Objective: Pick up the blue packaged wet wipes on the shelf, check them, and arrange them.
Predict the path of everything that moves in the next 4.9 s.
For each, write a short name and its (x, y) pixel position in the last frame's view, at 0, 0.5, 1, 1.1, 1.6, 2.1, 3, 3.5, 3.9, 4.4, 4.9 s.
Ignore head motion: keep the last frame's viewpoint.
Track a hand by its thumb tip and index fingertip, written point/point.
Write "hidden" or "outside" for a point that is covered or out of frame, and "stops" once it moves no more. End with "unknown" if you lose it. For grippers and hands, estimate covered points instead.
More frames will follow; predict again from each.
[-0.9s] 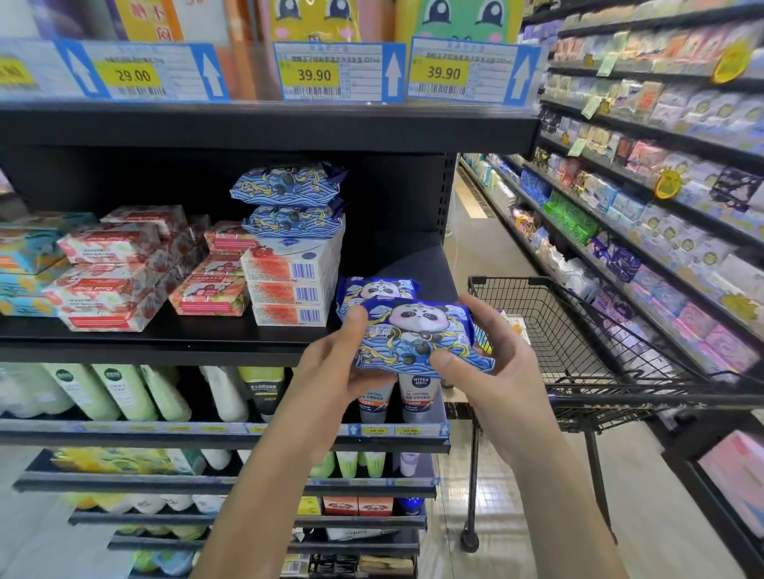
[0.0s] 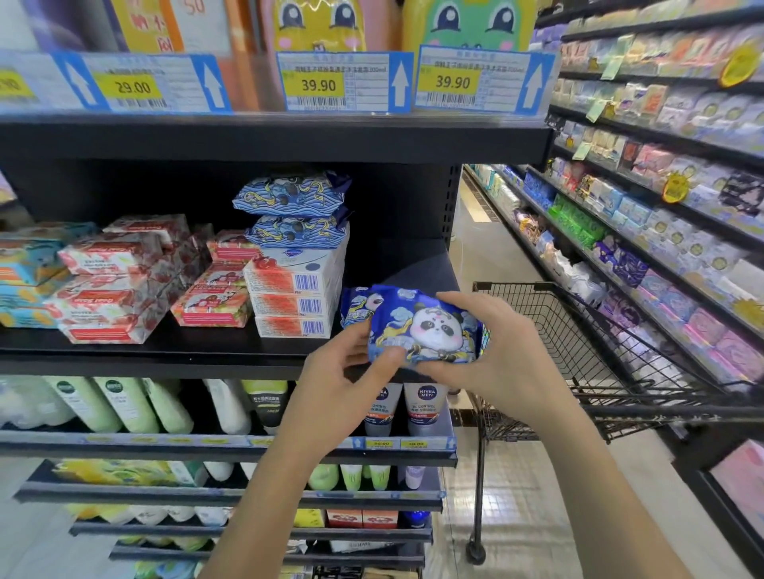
blue panda wet wipes pack: (424, 326) (412, 250) (407, 266) (408, 266) (402, 254) (393, 245) stops
blue panda wet wipes pack: (357, 306) (357, 306) (357, 306) (357, 306) (357, 306) (380, 299) (399, 278) stops
blue panda wet wipes pack: (291, 193) (291, 193) (291, 193) (291, 193) (291, 193) (291, 193) (291, 193) (291, 192) (359, 196) (415, 251) (429, 270)
left hand: (401, 351)/(398, 329) (381, 378)/(378, 349) (385, 379)/(378, 350) (384, 380)/(378, 350) (384, 380)/(380, 352) (384, 380)/(380, 352) (385, 376)/(380, 349) (386, 375)/(381, 346) (259, 251)/(251, 236) (303, 236)/(284, 190) (306, 237)/(289, 203)
right hand: (419, 371)/(435, 295) (408, 267)/(427, 227) (409, 284)/(426, 246) (413, 286)/(421, 260) (411, 258)/(421, 240) (390, 328)/(393, 287) (336, 241)/(352, 195) (295, 206)/(314, 182) (362, 208)/(385, 190) (419, 272)/(442, 245) (438, 296)/(457, 266)

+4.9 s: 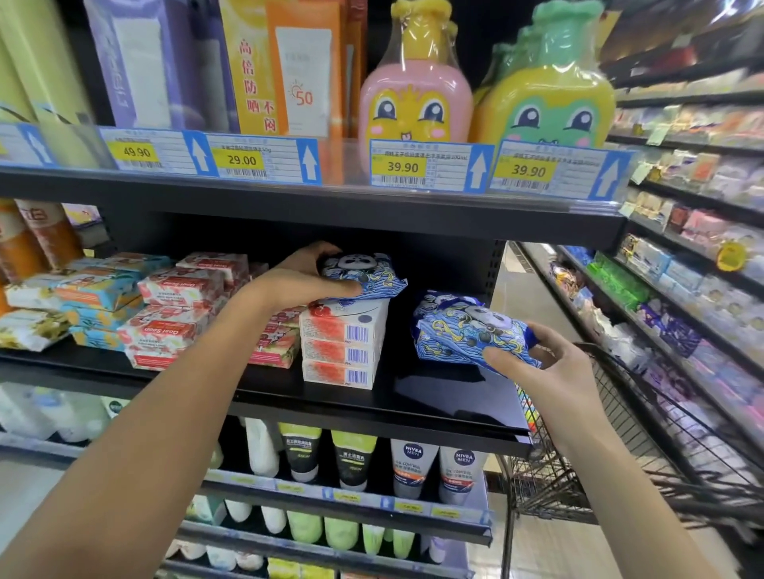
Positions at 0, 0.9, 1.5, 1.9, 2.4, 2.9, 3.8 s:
blue panda wet wipes pack: (479, 332) (458, 383) (450, 380) stops
blue panda wet wipes pack: (361, 276) (372, 305) (390, 317) (406, 327) (457, 373) (468, 323) (452, 319)
left hand: (360, 289)/(345, 254) (367, 324)/(347, 278) (389, 338)/(367, 286) (404, 351)/(384, 294) (452, 398)/(437, 333) (410, 430)/(404, 388) (400, 435)/(397, 398)
right hand: (488, 360)/(507, 330) (471, 409)/(478, 364) (464, 401)/(470, 355) (463, 393)/(486, 317) (468, 416)/(475, 335) (474, 346)/(499, 306) (463, 335)/(476, 295)

